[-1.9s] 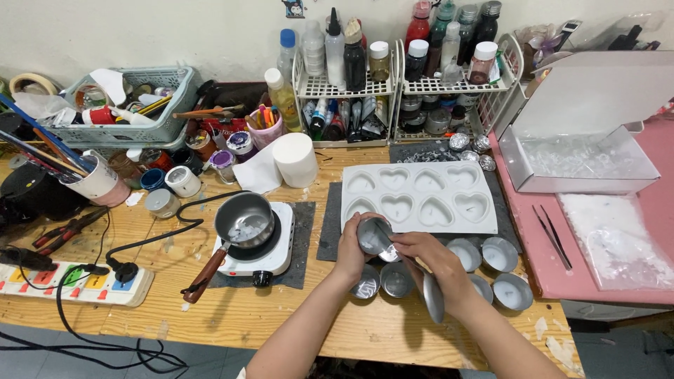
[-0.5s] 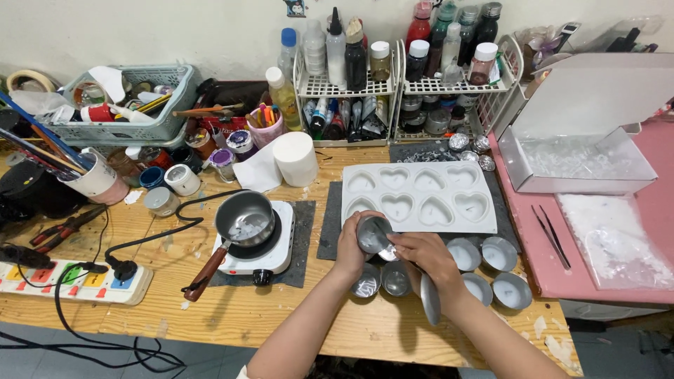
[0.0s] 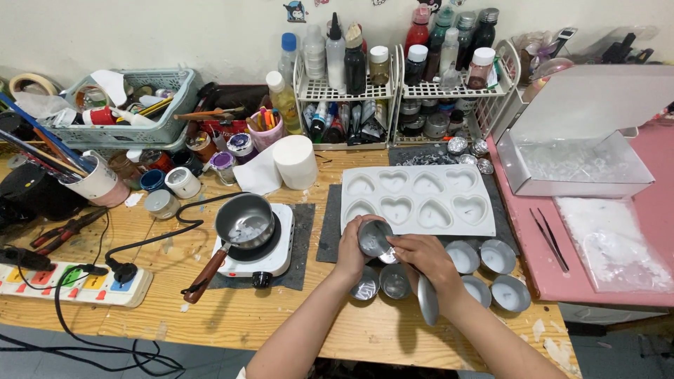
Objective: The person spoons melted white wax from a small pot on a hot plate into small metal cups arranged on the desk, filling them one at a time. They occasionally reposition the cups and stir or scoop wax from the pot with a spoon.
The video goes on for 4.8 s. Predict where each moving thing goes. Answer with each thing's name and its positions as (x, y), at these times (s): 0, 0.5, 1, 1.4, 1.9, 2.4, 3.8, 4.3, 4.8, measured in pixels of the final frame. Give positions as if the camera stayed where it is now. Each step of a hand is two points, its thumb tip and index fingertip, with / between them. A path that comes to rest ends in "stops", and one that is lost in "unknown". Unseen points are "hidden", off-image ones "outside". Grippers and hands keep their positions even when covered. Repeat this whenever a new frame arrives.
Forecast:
large metal spoon: (421, 276) (424, 276) (421, 278) (417, 281) (416, 274) (416, 277) (427, 276) (421, 278) (411, 286)
right hand: (402, 260)/(400, 250) (399, 259)/(397, 254) (395, 265)/(393, 256) (396, 270)/(394, 262) (396, 263)/(391, 253) (399, 264)/(393, 250) (399, 262)/(395, 254) (399, 262)/(395, 254) (392, 280)/(386, 263)

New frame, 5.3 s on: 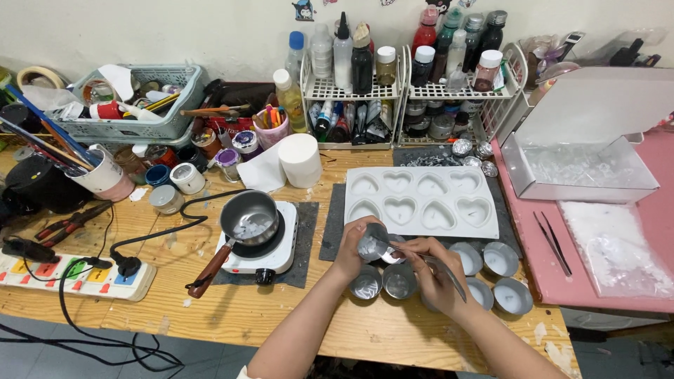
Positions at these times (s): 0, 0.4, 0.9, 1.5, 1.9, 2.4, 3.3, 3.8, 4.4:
large metal spoon: (430, 260) (426, 268) (403, 298) (413, 286) (411, 289) (422, 276) (431, 274) (422, 281) (420, 285)
right hand: (409, 256)/(407, 250) (402, 263)/(399, 256) (393, 288)/(383, 271) (392, 278)/(385, 263) (396, 268)/(389, 261) (395, 269)/(391, 260) (405, 260)/(402, 253) (399, 268)/(396, 256) (403, 277)/(396, 261)

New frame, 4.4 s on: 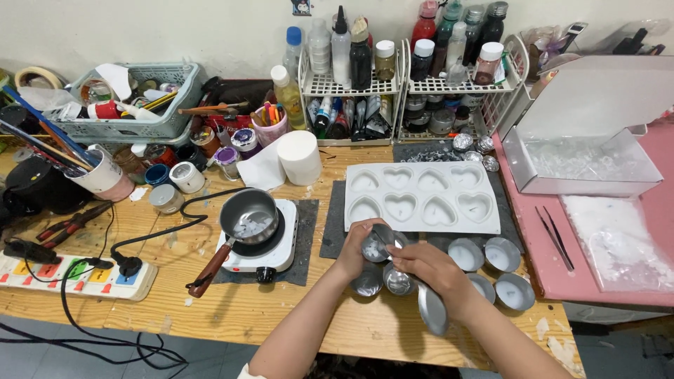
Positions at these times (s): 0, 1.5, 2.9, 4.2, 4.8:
right hand: (404, 276)/(398, 260) (407, 260)/(405, 253) (396, 268)/(392, 259) (398, 277)/(395, 267) (396, 275)/(394, 269)

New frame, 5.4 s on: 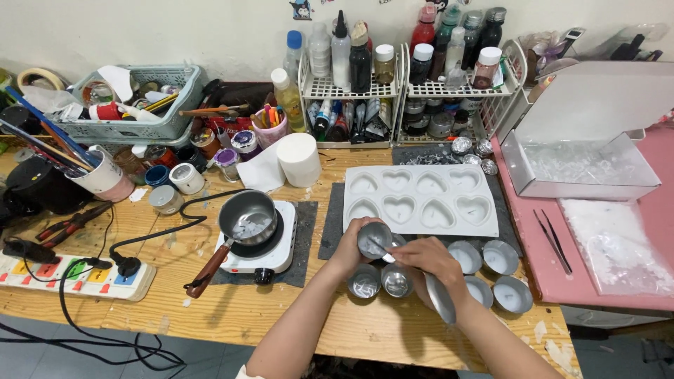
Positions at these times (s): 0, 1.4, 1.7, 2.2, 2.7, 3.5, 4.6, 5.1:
large metal spoon: (425, 275) (417, 278) (412, 292) (417, 275) (408, 282) (407, 281) (421, 278) (427, 271)
right hand: (397, 267)/(394, 262) (395, 276)/(388, 260) (394, 283)/(385, 269) (390, 268)/(388, 257) (392, 274)/(385, 260) (391, 273)/(385, 258) (393, 276)/(388, 263) (393, 269)/(396, 258)

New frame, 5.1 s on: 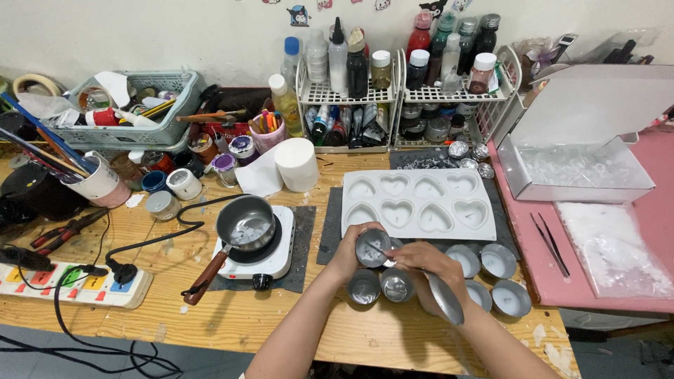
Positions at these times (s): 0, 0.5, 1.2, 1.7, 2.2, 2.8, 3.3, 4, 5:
large metal spoon: (427, 275) (415, 286) (422, 269) (418, 290) (436, 259) (439, 260) (437, 278) (435, 281) (438, 266)
right hand: (393, 273)/(396, 262) (388, 276)/(390, 266) (399, 261)/(397, 257) (389, 278)/(391, 274) (408, 260)/(411, 250) (421, 249)/(424, 243) (418, 275)/(412, 260) (423, 282)/(413, 265) (412, 256)/(414, 250)

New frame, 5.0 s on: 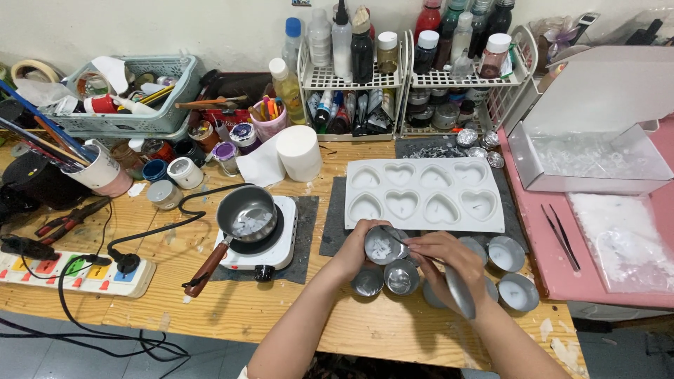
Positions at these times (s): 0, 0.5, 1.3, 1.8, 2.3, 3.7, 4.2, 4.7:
large metal spoon: (439, 262) (422, 268) (415, 291) (410, 292) (408, 295) (427, 280) (411, 297) (408, 298)
left hand: (368, 220)/(393, 228) (366, 220)/(390, 225) (364, 222)/(386, 234) stops
right hand: (412, 252)/(414, 246) (399, 260)/(397, 248) (399, 283)/(390, 267) (396, 284)/(388, 272) (390, 285)/(382, 274) (398, 280)/(389, 263) (394, 288)/(385, 274) (392, 287)/(384, 271)

